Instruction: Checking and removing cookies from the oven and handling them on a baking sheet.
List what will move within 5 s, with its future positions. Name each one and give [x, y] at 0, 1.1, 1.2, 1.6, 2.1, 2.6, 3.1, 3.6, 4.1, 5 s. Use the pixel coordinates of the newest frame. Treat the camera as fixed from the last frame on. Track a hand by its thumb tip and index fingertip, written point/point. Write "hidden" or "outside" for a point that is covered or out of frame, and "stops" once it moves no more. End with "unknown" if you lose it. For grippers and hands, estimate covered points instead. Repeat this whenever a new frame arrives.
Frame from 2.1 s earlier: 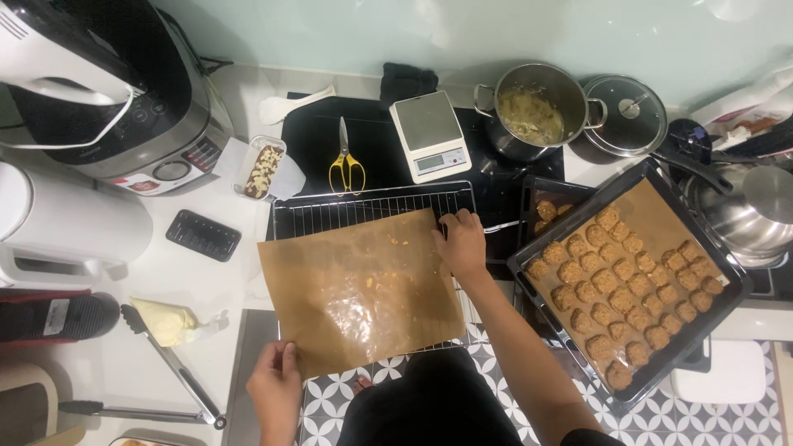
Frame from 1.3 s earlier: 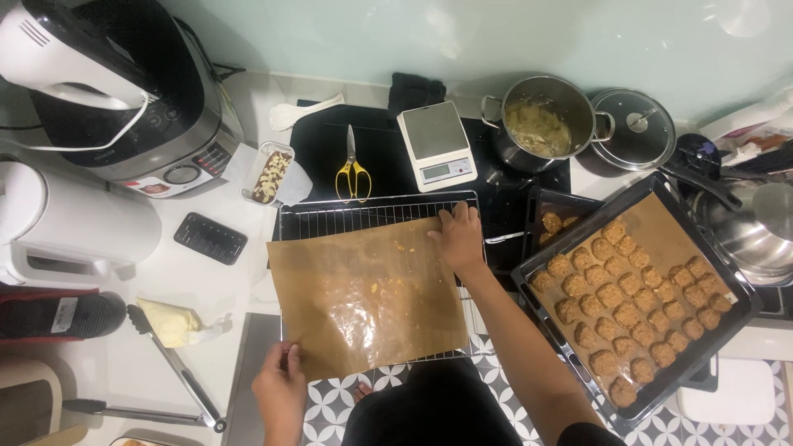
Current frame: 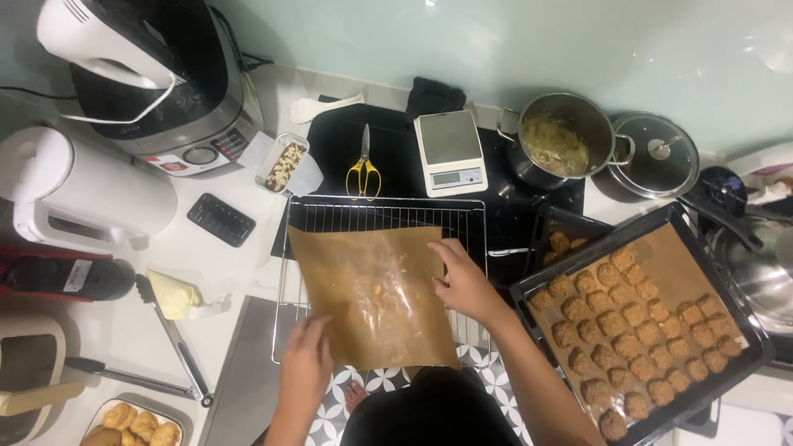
empty brown baking sheet liner: [375, 297] [401, 291] [401, 292] [421, 293] [725, 378] outside outside outside outside [542, 315]
white trash bin lid: [750, 429] [750, 429] [750, 429] [750, 429] outside outside hidden hidden hidden [766, 445]
left hand: [324, 334]/[323, 313] [410, 322]/[404, 322] [409, 325]/[403, 325] [428, 353]/[428, 344] outside outside outside outside outside [553, 368]/[551, 365]
right hand: [435, 281]/[428, 245] [436, 302]/[446, 278] [471, 351]/[476, 342] outside outside/[789, 435] outside outside outside outside [731, 427]/[725, 410]

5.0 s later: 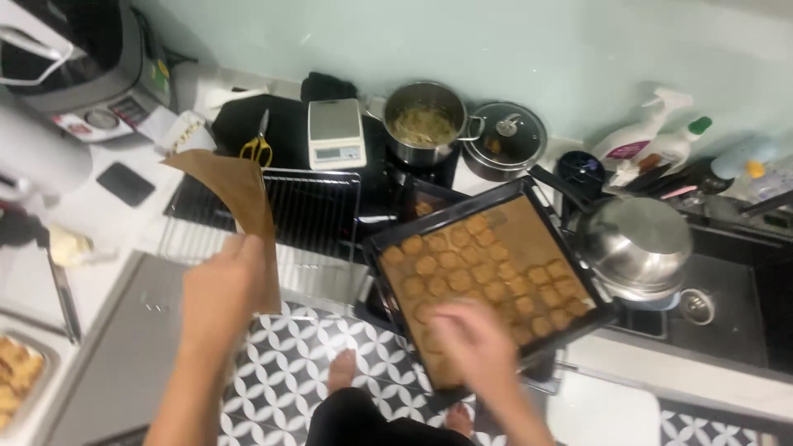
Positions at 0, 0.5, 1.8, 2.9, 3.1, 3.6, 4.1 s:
empty brown baking sheet liner: [242, 211] [257, 227] [262, 239] [299, 222] [297, 221] [292, 219] [317, 229]
left hand: [261, 259]/[258, 255] [195, 248]/[197, 228] [186, 259]/[166, 240] [329, 244]/[320, 238] [337, 242]/[323, 233] [325, 238]/[316, 228] [335, 252]/[327, 251]
right hand: [443, 322]/[443, 310] [286, 255]/[290, 239] [364, 300]/[366, 293] [327, 285]/[329, 283] [336, 290]/[337, 289] [344, 293]/[346, 291] [384, 301]/[385, 296]

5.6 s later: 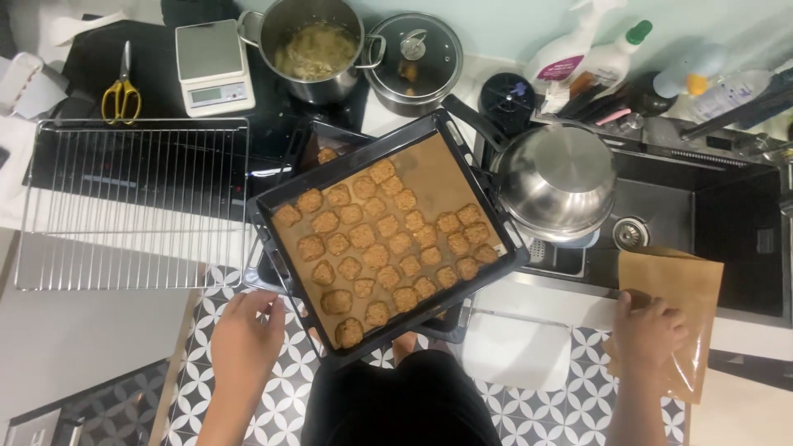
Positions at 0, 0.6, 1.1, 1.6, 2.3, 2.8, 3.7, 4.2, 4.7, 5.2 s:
empty brown baking sheet liner: [667, 322] [668, 302] stops
small almond-topped loaf in a lined tin: [22, 87] [22, 87] [22, 87] [17, 58] [33, 30] stops
white digital kitchen scale: [213, 68] [213, 68] [213, 68] [213, 68] [213, 68] [207, 51] stops
black cloth oven mitt: [196, 11] [196, 11] [196, 11] [196, 11] [196, 11] [196, 11] outside [86, 301] [75, 308] [100, 27]
left hand: [279, 301]/[274, 298] [203, 341]/[202, 339] outside outside [148, 68]/[129, 41] [188, 56]/[169, 42] outside [74, 299]/[85, 295] [60, 305]/[76, 303] [91, 47]/[105, 43]
right hand: [622, 297]/[656, 310] [292, 256]/[286, 246] [156, 237]/[149, 227] [251, 260]/[252, 253] [237, 273]/[237, 264] [239, 275]/[241, 266] [145, 273]/[145, 259] [64, 296]/[65, 285] [127, 291]/[126, 279] [257, 264]/[259, 258]

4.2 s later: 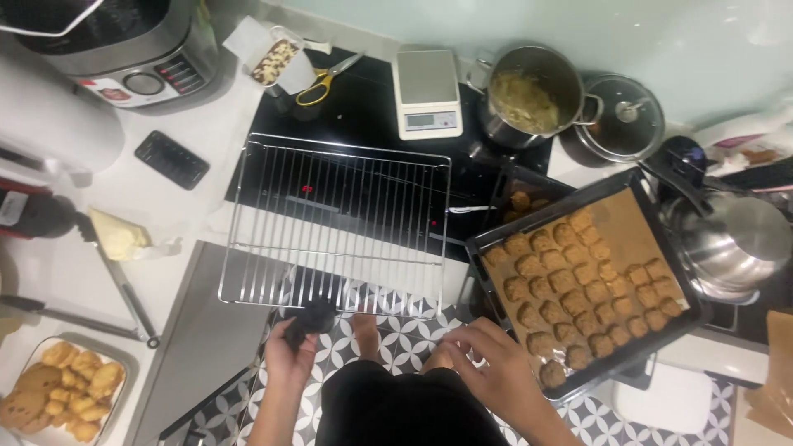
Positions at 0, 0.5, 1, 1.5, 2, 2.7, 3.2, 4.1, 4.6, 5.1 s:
black cloth oven mitt: [310, 322] [318, 334] [432, 89] [448, 75] stops
brown liner covered with cookies: [582, 285] [582, 285] [582, 285] [578, 283] [578, 284] [613, 290] [632, 290] [644, 286] [632, 283] [634, 281]
left hand: [292, 317]/[300, 314] [301, 326]/[307, 324] [453, 104]/[451, 99] [532, 277]/[525, 261] [518, 326]/[508, 313] [550, 252]/[541, 247] [524, 215]/[523, 213] [515, 237]/[511, 236] [525, 297]/[516, 293] [523, 298]/[513, 292]
right hand: [448, 347]/[448, 336] [490, 346]/[491, 334] [623, 336]/[628, 332] [682, 189]/[674, 186] [667, 186]/[663, 185] [741, 214]/[748, 214] [766, 232]/[771, 226] [763, 232]/[766, 229] [752, 221]/[751, 210] [745, 210]/[746, 207]

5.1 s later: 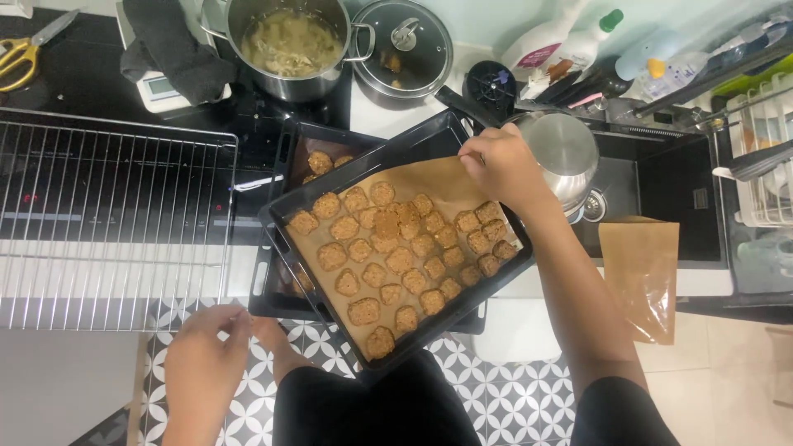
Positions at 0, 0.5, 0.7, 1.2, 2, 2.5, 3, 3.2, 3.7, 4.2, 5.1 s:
black cloth oven mitt: [174, 52] [174, 52] [174, 52] [174, 52] [174, 52] [174, 52] [174, 52] [174, 52] [174, 52] [140, 57] [419, 403]
round oat cookie: hidden hidden [408, 210] [428, 200] [433, 184] stops
left hand: [243, 316]/[237, 311] [389, 239]/[380, 209] [393, 238]/[383, 208] [396, 226]/[391, 208] [386, 242]/[380, 232] [400, 301]/[389, 294] [348, 320]/[345, 319] [317, 319]/[310, 312] [237, 314]/[228, 299] outside [203, 436]/[235, 390]
right hand: [466, 160]/[464, 157] [428, 188]/[424, 171] [413, 223]/[410, 195] [429, 203]/[434, 187] [557, 236]/[560, 238] [538, 247]/[540, 248] [544, 268]/[556, 272] [558, 261]/[562, 264] [221, 186]/[213, 159] [118, 59]/[124, 42] [455, 433]/[454, 418]

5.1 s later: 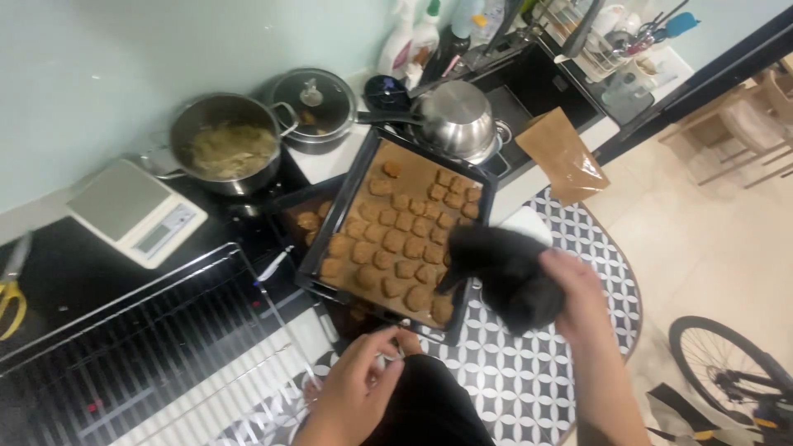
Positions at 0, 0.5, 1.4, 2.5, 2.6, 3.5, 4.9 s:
black cloth oven mitt: [508, 275] [515, 183] [507, 187] [515, 220] stops
black baking tray full of cookies: [396, 232] [411, 227] [415, 222] [417, 242] [416, 241] [416, 245] [405, 253]
brown liner covered with cookies: [399, 233] [412, 230] [417, 224] [419, 244] [417, 243] [418, 248] [406, 255]
left hand: [398, 366]/[395, 329] [427, 369]/[423, 352] [431, 413]/[427, 403] [359, 244]/[341, 242] [359, 244]/[340, 242] [355, 247]/[333, 246] [446, 156]/[443, 158]
right hand: [543, 257]/[535, 254] [519, 161]/[515, 158] [509, 172]/[511, 177] [521, 197]/[514, 203] [520, 198]/[513, 204] [522, 198]/[517, 204] [529, 193]/[522, 203]

